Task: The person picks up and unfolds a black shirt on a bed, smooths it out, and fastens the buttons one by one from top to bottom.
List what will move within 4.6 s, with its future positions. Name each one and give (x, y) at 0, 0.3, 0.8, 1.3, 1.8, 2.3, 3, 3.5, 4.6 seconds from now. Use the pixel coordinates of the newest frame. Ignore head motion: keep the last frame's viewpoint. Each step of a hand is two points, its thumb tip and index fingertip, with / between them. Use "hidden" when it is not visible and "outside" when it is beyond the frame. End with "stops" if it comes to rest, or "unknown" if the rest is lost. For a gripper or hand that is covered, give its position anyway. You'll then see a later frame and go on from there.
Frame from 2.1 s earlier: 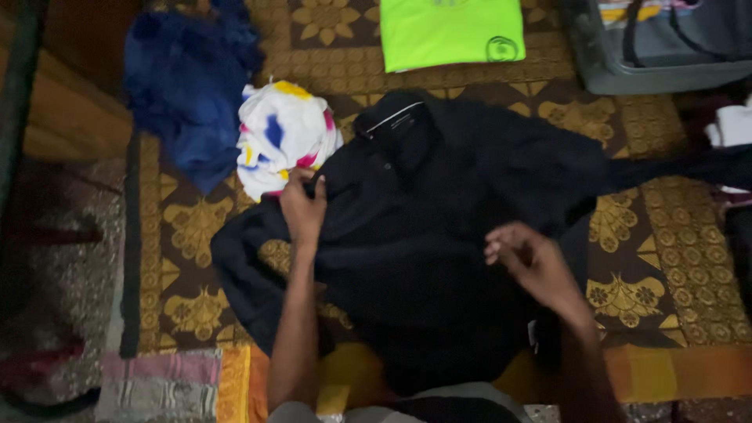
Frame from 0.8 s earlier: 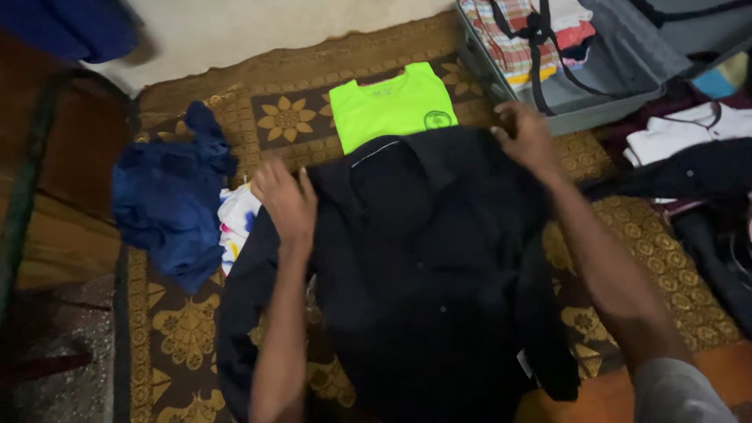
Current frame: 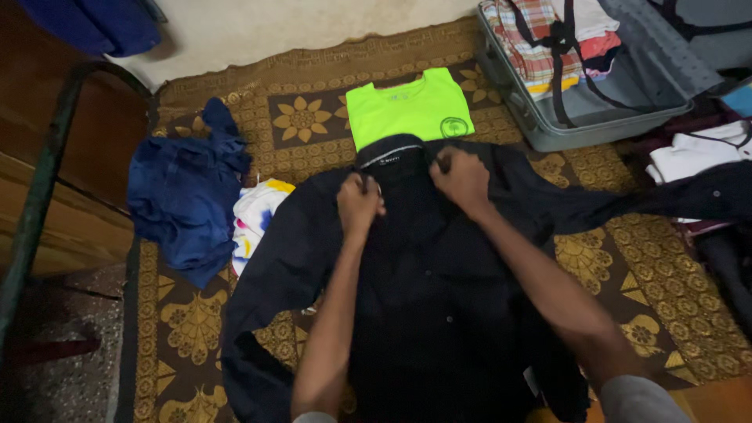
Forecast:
black button-up shirt: (423, 282) (423, 282) (431, 284) (431, 297) (435, 351) (433, 334) (420, 326) (427, 355) (413, 356)
left hand: (373, 179)/(371, 192) (380, 198)/(370, 185) (426, 356)/(427, 345) outside outside outside outside outside outside
right hand: (434, 168)/(442, 160) (433, 171)/(427, 153) (538, 332)/(566, 300) (580, 384)/(591, 377) outside outside/(539, 409) (547, 401)/(551, 395) outside outside

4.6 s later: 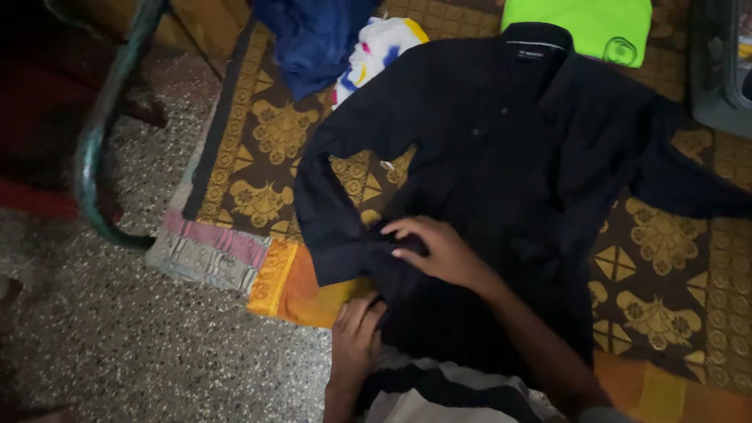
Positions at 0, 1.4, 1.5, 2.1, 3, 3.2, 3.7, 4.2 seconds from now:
black button-up shirt: (499, 206) (496, 184) (488, 177) (501, 181) (477, 176) (467, 171) (459, 159) (462, 169)
left hand: (383, 322)/(383, 302) (433, 298)/(405, 274) (435, 316)/(405, 281) (439, 328)/(439, 301) (346, 285)/(327, 276) (320, 249)/(285, 241) (217, 197)/(202, 185) (369, 273)/(358, 274)
right hand: (395, 256)/(386, 231) (431, 185)/(422, 186) (408, 176)/(392, 175) (407, 156)/(402, 151) (379, 140)/(370, 144) (369, 138)/(355, 121) (381, 125)/(371, 114) (384, 146)/(374, 144)

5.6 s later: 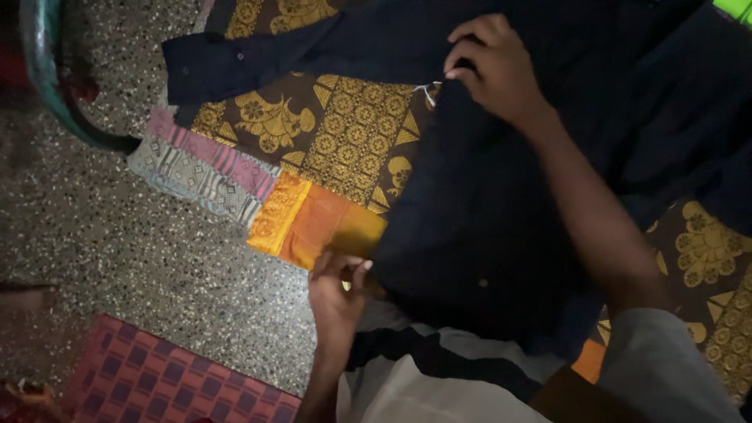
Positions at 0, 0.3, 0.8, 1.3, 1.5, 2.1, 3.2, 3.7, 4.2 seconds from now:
black button-up shirt: (546, 153) (557, 149) (590, 166) (562, 182) (559, 184) (572, 186) (590, 175) stops
left hand: (365, 262)/(358, 265) (362, 254)/(351, 255) (484, 209)/(486, 197) (525, 208)/(516, 176) (522, 213)/(507, 180) (525, 204)/(523, 199) (630, 50)/(673, 26) (677, 7)/outside (634, 55)/outside
right hand: (444, 75)/(455, 70) (440, 77)/(444, 63) (598, 124)/(612, 100) (592, 90)/(610, 77) (584, 77)/(603, 73) (617, 73)/(681, 50) (533, 203)/(531, 175) (520, 241)/(524, 207) (495, 308)/(483, 283)

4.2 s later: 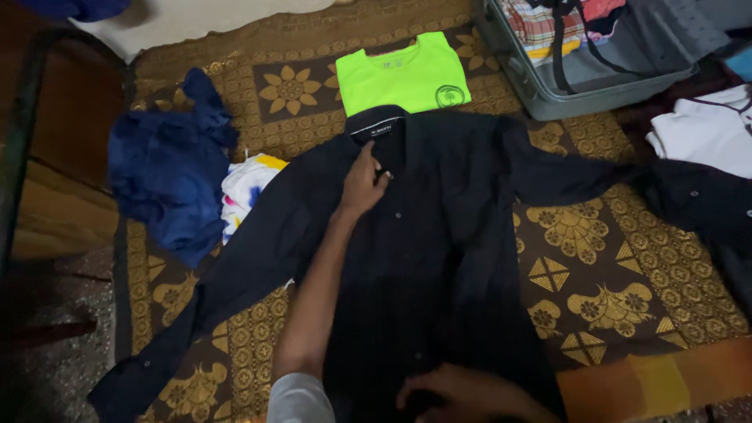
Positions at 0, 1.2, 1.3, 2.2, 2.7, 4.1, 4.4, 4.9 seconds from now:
black button-up shirt: (417, 264) (421, 294) (424, 294) (417, 281) (419, 284) (434, 267) (420, 261) (424, 264)
left hand: (387, 174)/(372, 137) (356, 384)/(327, 354) (360, 386)/(331, 354) (450, 401)/(455, 388) (420, 219)/(418, 212) (486, 193)/(490, 186) (552, 249)/(560, 248) (541, 233)/(554, 235)
right hand: outside/(403, 406) outside outside (537, 417)/(551, 405) outside (576, 398)/(576, 378) (557, 404)/(572, 385) (549, 401)/(569, 394)

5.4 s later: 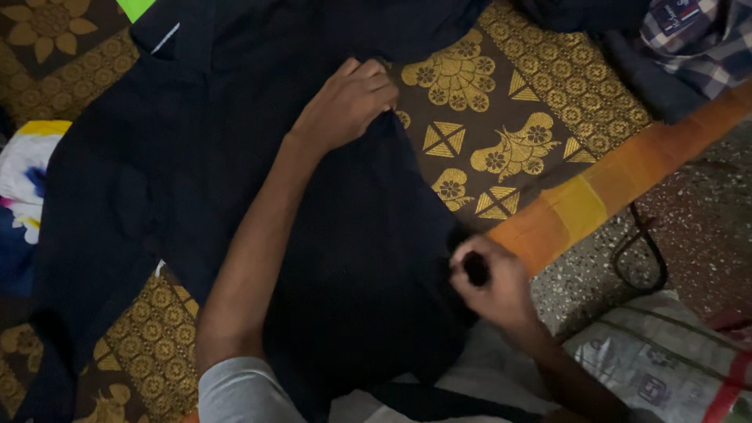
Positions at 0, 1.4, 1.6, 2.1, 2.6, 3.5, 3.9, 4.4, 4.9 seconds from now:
black button-up shirt: (294, 194) (315, 199) (313, 208) (307, 171) stops
white scarf with colorful spots: (28, 170) (28, 170) (28, 170) (28, 170) (28, 170) (37, 213) outside outside outside
blue garment: (12, 261) (12, 261) (12, 261) (12, 261) (12, 261) (12, 261) (12, 261) (12, 261) outside
left hand: (390, 102)/(388, 101) (373, 67)/(381, 51) (352, 122)/(366, 98) (217, 338)/(167, 310) (225, 388)/(173, 376) (229, 376)/(183, 359) (238, 369)/(194, 350) (232, 367)/(188, 348) (228, 365)/(183, 347)
right hand: (458, 270)/(458, 257) (520, 237)/(537, 226) (511, 214)/(526, 197) (349, 238)/(341, 221) (31, 213)/outside (26, 229)/(4, 205) outside outside outside

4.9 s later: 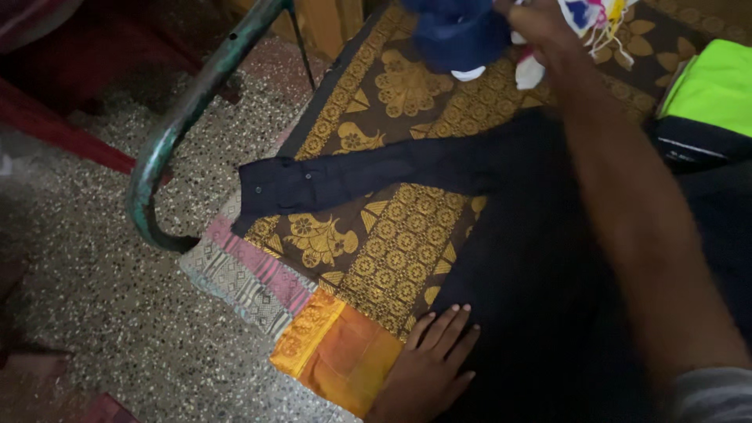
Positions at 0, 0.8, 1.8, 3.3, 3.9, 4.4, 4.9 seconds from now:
black button-up shirt: (593, 294) (593, 285) (578, 312) (567, 323) (565, 314) (551, 316) (548, 323)
left hand: (474, 379)/(475, 329) (475, 380)/(477, 333) (474, 386)/(478, 340) (482, 198)/(498, 179) (476, 141)/(482, 128) (551, 206)/(565, 170) (599, 214)/(640, 188)
right hand: (497, 5)/outside (388, 117)/(384, 107) (496, 145)/(504, 135) (537, 242)/(539, 229) (541, 244)/(542, 233) (545, 248)/(553, 232) (725, 243)/outside

